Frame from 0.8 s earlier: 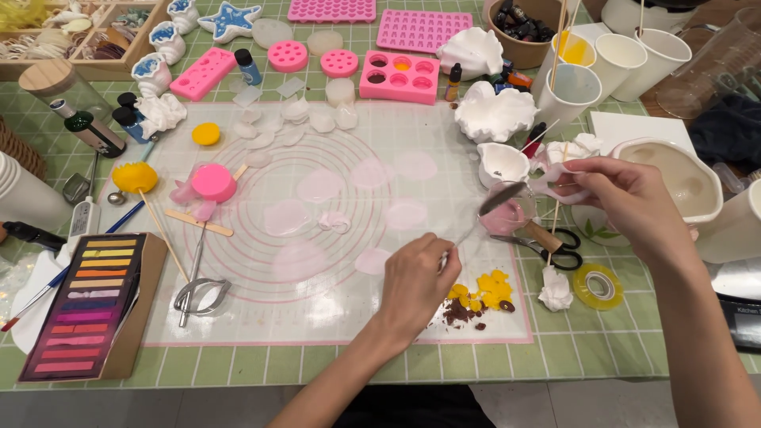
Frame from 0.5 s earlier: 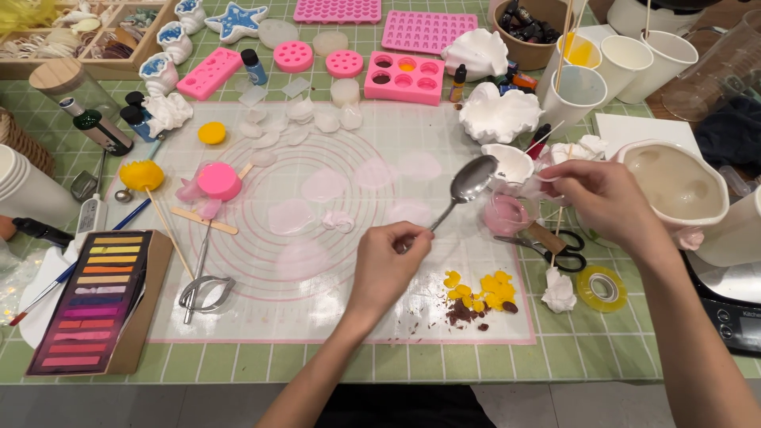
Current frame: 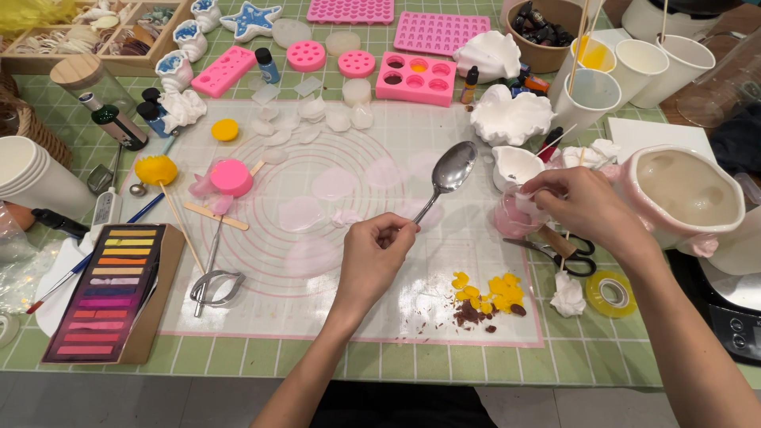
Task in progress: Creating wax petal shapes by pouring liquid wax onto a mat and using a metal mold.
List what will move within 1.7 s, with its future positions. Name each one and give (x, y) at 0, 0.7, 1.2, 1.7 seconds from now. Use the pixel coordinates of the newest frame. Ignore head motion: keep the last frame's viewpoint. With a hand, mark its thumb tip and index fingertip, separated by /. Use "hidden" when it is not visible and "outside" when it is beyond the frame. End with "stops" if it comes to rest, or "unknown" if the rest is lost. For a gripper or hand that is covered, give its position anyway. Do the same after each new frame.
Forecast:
metal spoon: (438, 193) (447, 198) (451, 204) (450, 197)
left hand: (411, 228)/(418, 234) (424, 234)/(423, 238) (434, 240)/(430, 244) (433, 236)/(428, 241)
right hand: (543, 196)/(529, 191) (530, 211)/(523, 203) (554, 208)/(556, 197) (544, 240)/(561, 221)

